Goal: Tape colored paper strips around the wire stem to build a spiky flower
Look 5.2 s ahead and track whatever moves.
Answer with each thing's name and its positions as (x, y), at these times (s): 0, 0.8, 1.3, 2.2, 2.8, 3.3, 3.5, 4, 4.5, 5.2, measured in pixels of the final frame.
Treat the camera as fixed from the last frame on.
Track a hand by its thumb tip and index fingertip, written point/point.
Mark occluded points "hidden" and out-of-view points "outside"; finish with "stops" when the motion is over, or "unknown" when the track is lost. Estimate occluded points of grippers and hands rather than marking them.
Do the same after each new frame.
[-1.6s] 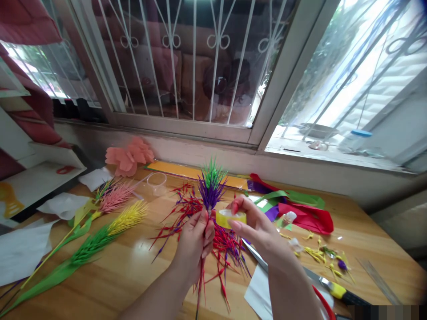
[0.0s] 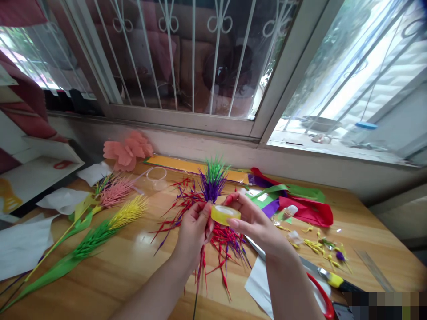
green and purple spiky paper flower on wire stem: (211, 190) (213, 189) (190, 180) (201, 184) (211, 190) (213, 190) (212, 190) (211, 187) (215, 190) (217, 186)
yellowish tape roll: (225, 215) (201, 209) (173, 190) (185, 193) (193, 200) (196, 203) stops
twisted purple paper strip: hidden hidden hidden hidden (230, 204) (217, 190) (215, 190) (213, 191) (214, 200) (212, 195)
left hand: (213, 203)/(210, 213) (216, 212)/(211, 216) (190, 196)/(183, 202) (197, 199)/(200, 202) (206, 205)/(201, 217) (211, 208)/(205, 220) (214, 207)/(206, 217) (212, 208)/(208, 217) (210, 208)/(209, 215) (214, 208)/(206, 225)
right hand: (228, 221)/(229, 206) (202, 223)/(206, 203) (223, 207)/(222, 203) (196, 266)/(193, 267) (233, 209)/(237, 201) (216, 194)/(224, 187) (215, 193)/(224, 187) (214, 194)/(219, 191) (219, 203)/(221, 208) (217, 198)/(212, 197)

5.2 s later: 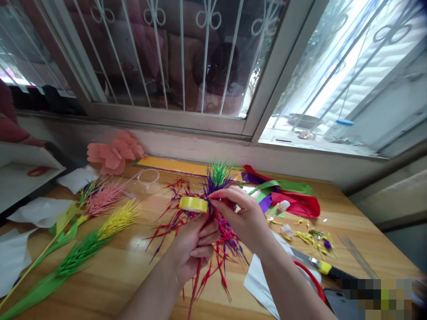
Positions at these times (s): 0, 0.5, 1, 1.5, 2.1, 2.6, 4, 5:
yellowish tape roll: (193, 204) (195, 205) (197, 205) (193, 208) (193, 206) (197, 210) (234, 232) (219, 234)
left hand: (212, 210)/(204, 228) (212, 211)/(209, 221) (214, 211)/(213, 223) (213, 212)/(214, 222) (210, 213)/(213, 223) (216, 210)/(217, 225) (216, 214)/(211, 232) (204, 204)/(205, 221)
right hand: (215, 200)/(210, 199) (215, 207)/(204, 199) (219, 207)/(210, 205) (220, 207)/(211, 205) (222, 206)/(214, 206) (218, 207)/(214, 206) (243, 241)/(243, 234) (226, 248)/(226, 242)

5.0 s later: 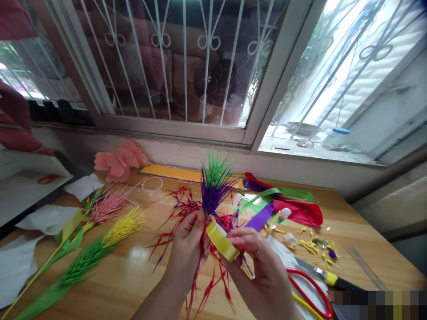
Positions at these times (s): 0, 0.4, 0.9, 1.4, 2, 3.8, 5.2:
green and purple spiky paper flower on wire stem: (211, 196) (208, 194) (208, 194) (207, 194) (211, 195) hidden (196, 218)
yellowish tape roll: (222, 241) (220, 239) (218, 237) (221, 243) (226, 239) hidden (175, 238)
left hand: (208, 212)/(208, 227) (204, 210)/(203, 220) (207, 210)/(204, 217) (206, 211)/(204, 229) (210, 216)/(210, 230) unknown
right hand: (229, 255)/(229, 248) (230, 251)/(228, 243) (230, 248)/(224, 241) (229, 255)/(226, 250) (237, 252)/(232, 244) (239, 247)/(229, 236) (231, 229)/(231, 229)

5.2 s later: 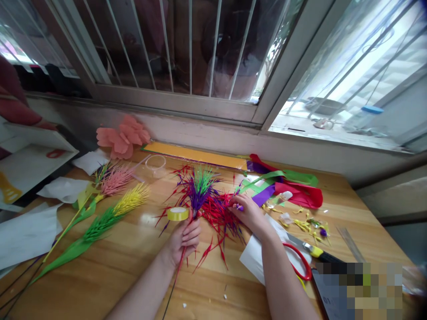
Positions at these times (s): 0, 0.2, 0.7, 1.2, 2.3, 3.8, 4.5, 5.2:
green and purple spiky paper flower on wire stem: (198, 196) (197, 197) (202, 196) (203, 197) (203, 198) (202, 201) (206, 205) (205, 204)
yellowish tape roll: (178, 213) (179, 214) (185, 215) (187, 217) (187, 216) (192, 224) (217, 237) (215, 238)
twisted purple paper strip: (234, 205) (233, 194) (202, 205) (202, 204) (202, 207) hidden hidden hidden
left hand: (193, 214)/(197, 217) (195, 213)/(194, 222) (199, 213)/(196, 227) (200, 215)/(197, 227) (199, 214)/(197, 229) (202, 222)/(199, 230) (199, 215)/(198, 231) (196, 215)/(199, 231)
right hand: (230, 207)/(230, 207) (228, 200)/(229, 201) (202, 207)/(206, 207) (202, 207)/(206, 208) (202, 208)/(206, 209) (196, 237)/(191, 224) (224, 249)/(224, 242) (223, 251)/(221, 243)

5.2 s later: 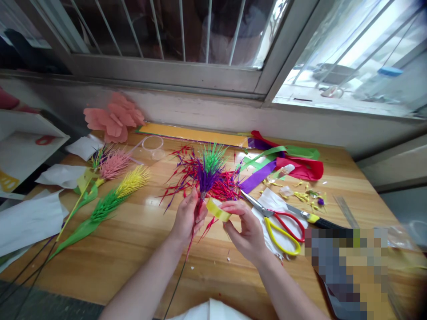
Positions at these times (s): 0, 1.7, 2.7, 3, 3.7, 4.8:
yellowish tape roll: (218, 211) (182, 195) (188, 197) (187, 195) (187, 193) (187, 197)
twisted purple paper strip: hidden hidden (230, 186) (234, 182) (204, 190) (202, 190)
left hand: (198, 190)/(202, 205) (196, 196)/(188, 205) (199, 199)/(204, 205) (198, 198)/(201, 204) (201, 198)/(197, 212) (200, 198)/(195, 212)
right hand: (227, 221)/(225, 214) (186, 218)/(177, 202) (230, 187)/(229, 188) (231, 187)/(232, 186) (204, 194)/(206, 193) (204, 192)/(207, 186)

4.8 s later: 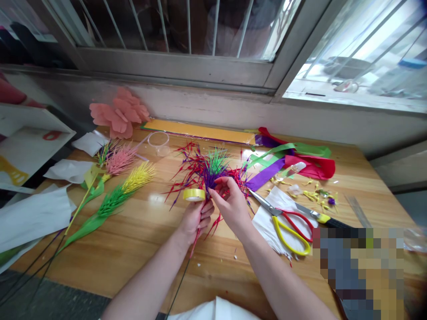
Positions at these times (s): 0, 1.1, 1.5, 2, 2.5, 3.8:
yellowish tape roll: (194, 194) (199, 214) (216, 211) (219, 213) (215, 214) (223, 214)
left hand: (208, 195)/(203, 209) (203, 196)/(206, 197) (205, 195)/(205, 202) stops
right hand: (211, 190)/(214, 183) (207, 221)/(199, 218) (222, 218)/(220, 213) (224, 220)/(224, 216) (223, 220)/(219, 216) (229, 221)/(228, 216)

